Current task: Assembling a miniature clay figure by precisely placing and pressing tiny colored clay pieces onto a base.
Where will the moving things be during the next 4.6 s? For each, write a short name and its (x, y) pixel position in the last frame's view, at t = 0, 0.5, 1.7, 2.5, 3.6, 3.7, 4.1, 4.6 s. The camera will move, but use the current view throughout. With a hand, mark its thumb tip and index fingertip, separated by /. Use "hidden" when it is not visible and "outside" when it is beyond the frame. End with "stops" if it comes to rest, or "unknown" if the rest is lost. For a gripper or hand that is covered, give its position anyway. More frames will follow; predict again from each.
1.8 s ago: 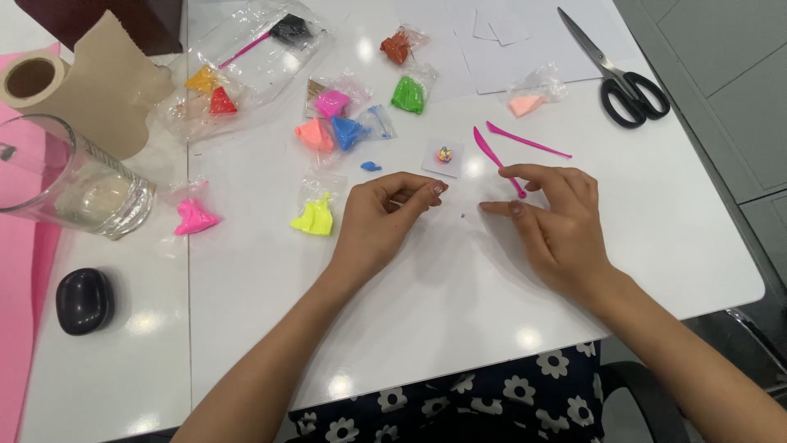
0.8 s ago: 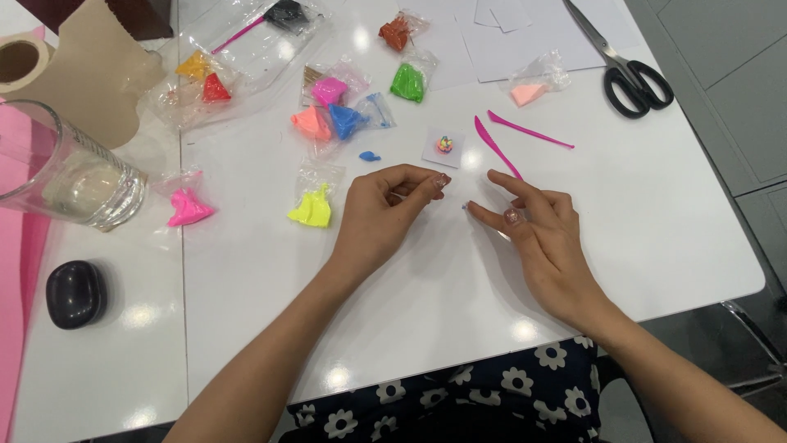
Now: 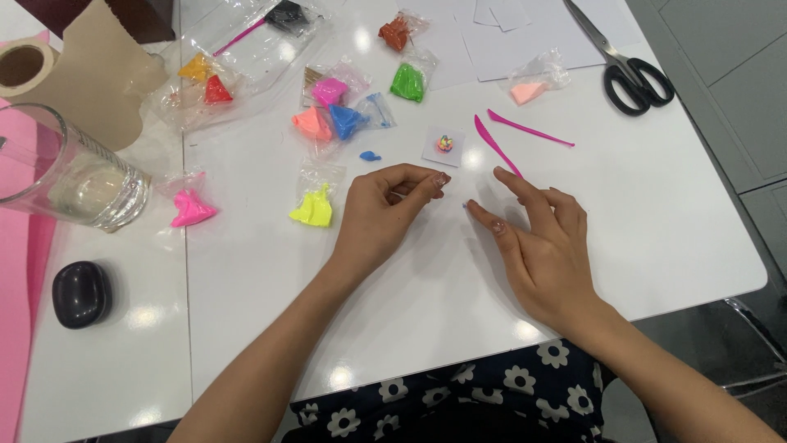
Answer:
left hand: (444, 182)/(444, 181) (443, 183)/(444, 179) (452, 185)/(460, 190) (460, 195)/(461, 192) (445, 173)/(456, 179) (447, 175)/(458, 181) (450, 183)/(456, 182) (451, 181)/(458, 180)
right hand: (499, 222)/(470, 207) (496, 215)/(472, 202) (473, 192)/(466, 170) (477, 175)/(479, 166) (461, 174)/(457, 171) (461, 173)/(457, 169) (463, 175)/(459, 172) (474, 172)/(471, 170)

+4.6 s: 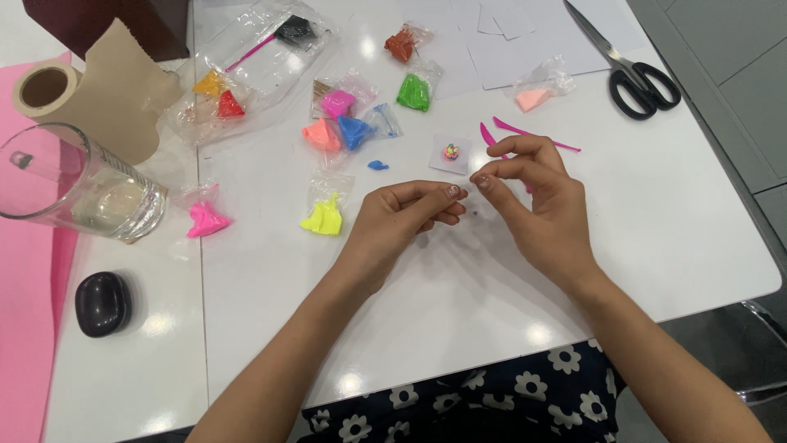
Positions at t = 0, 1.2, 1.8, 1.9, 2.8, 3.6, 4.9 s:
left hand: (457, 191)/(465, 189) (453, 202)/(459, 208) (454, 202)/(461, 206) (456, 201)/(462, 207) (438, 197)/(449, 190) (444, 198)/(452, 195) (446, 198)/(456, 192)
right hand: (480, 181)/(477, 179) (398, 272)/(390, 221) (420, 242)/(395, 235) (422, 246)/(400, 241) (521, 229)/(496, 210) (497, 238)/(477, 212) (497, 217)/(473, 207)

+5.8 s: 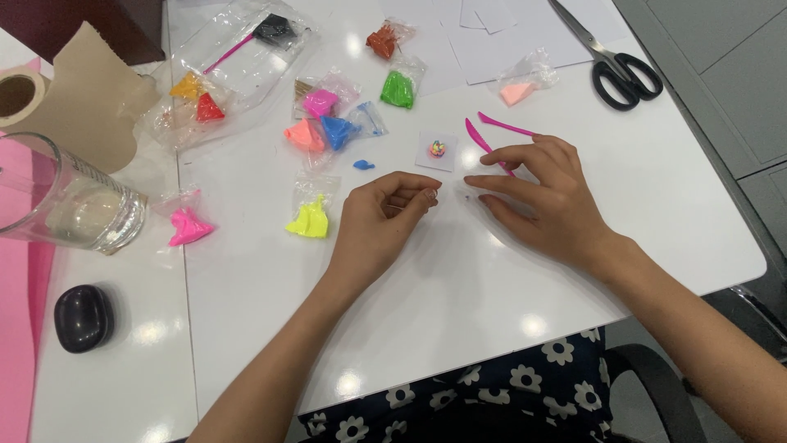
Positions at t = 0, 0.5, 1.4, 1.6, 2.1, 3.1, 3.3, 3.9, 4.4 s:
left hand: (428, 195)/(440, 187) (446, 199)/(451, 190) (460, 217)/(474, 217) (464, 223)/(474, 224) (461, 224)/(473, 223) (430, 218)/(448, 218) (434, 215)/(452, 213) (439, 211)/(457, 218) (427, 229)/(459, 210)
right hand: (482, 188)/(471, 183) (473, 205)/(474, 184) (467, 221)/(473, 209) (470, 226)/(472, 216) (482, 218)/(480, 215) (397, 294)/(394, 233) (414, 292)/(401, 236) (419, 254)/(401, 238) (397, 234)/(395, 231)

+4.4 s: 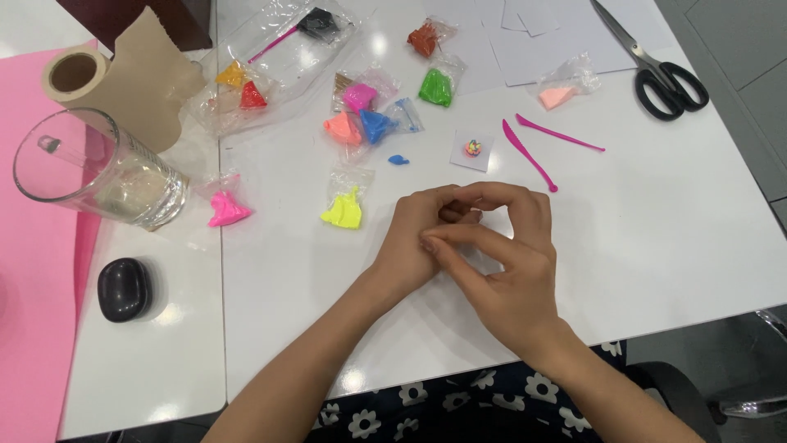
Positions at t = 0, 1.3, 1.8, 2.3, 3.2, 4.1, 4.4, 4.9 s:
tiny blue-and-white clay piece: (499, 199) (499, 199) (499, 199) (499, 199) (508, 194) (521, 202) stops
left hand: (459, 229)/(493, 213) (471, 217)/(484, 210) (471, 219)/(483, 212) (448, 198)/(457, 193) (477, 202)/(478, 178) (516, 211)/(518, 191) (518, 209)/(516, 193) (510, 205)/(514, 193)
right hand: (433, 232)/(432, 229) (450, 304)/(430, 254) (447, 269)/(429, 251) (521, 214)/(522, 163) (513, 199)/(520, 154) (530, 200)/(520, 172) (527, 202)/(515, 176) (543, 192)/(521, 174)

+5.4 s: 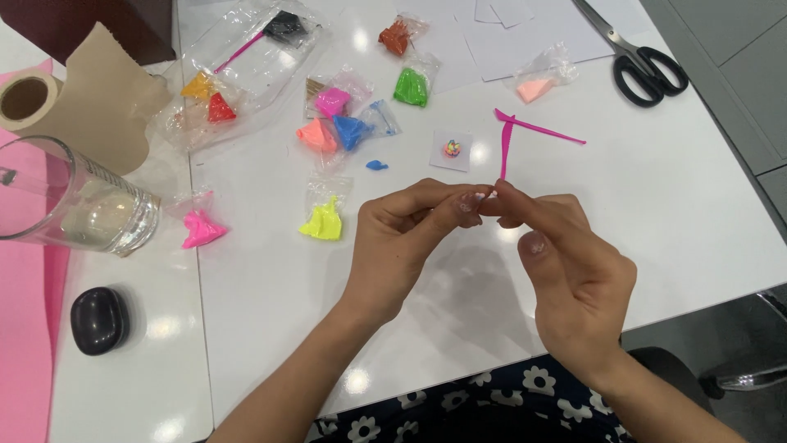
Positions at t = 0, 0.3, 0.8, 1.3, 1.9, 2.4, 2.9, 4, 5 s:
tiny blue-and-white clay piece: (492, 194) (481, 191) (472, 187) stops
left hand: (470, 200)/(483, 192) (463, 192)/(479, 184) (462, 191)/(476, 182) (459, 192)/(476, 191) (459, 189)/(470, 183) (458, 187)/(470, 182) (458, 189)/(470, 183) (460, 187)/(472, 185) (465, 192)/(476, 184)
right hand: (530, 233)/(504, 189) (525, 242)/(492, 194) (533, 242)/(483, 191) (534, 237)/(485, 187) (508, 243)/(482, 183) (506, 252)/(481, 191) (543, 242)/(495, 179) (531, 238)/(485, 189) (519, 237)/(479, 189)

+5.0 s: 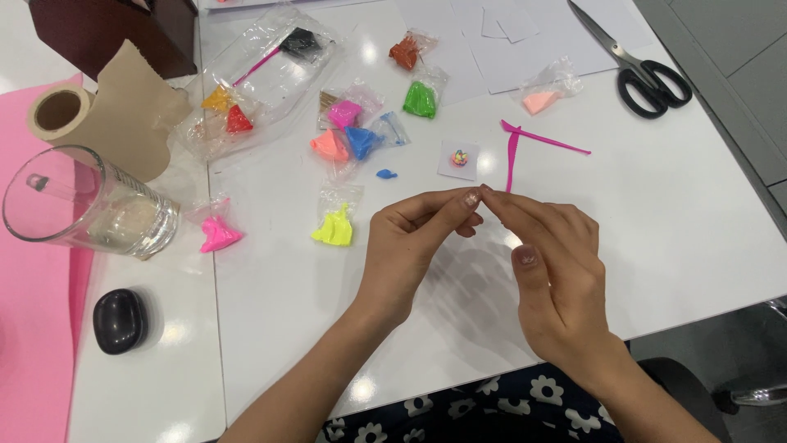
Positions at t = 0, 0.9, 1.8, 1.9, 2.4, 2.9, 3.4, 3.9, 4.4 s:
tiny blue-and-white clay piece: (480, 191) (487, 201) (511, 231) (511, 230) (504, 228) (489, 169) (459, 156) stops
left hand: (473, 200)/(484, 193) (476, 205)/(489, 198) (502, 233)/(513, 241) (502, 229)/(514, 239) (494, 224)/(508, 234) (461, 199)/(478, 193) (456, 189)/(464, 190) stops
right hand: (526, 244)/(487, 198) (524, 222)/(510, 202) (512, 235)/(517, 224) (513, 234)/(519, 224) (504, 234)/(511, 221) (491, 177)/(496, 163) (473, 159)/(470, 147) (471, 159)/(468, 149) (472, 157)/(469, 143)

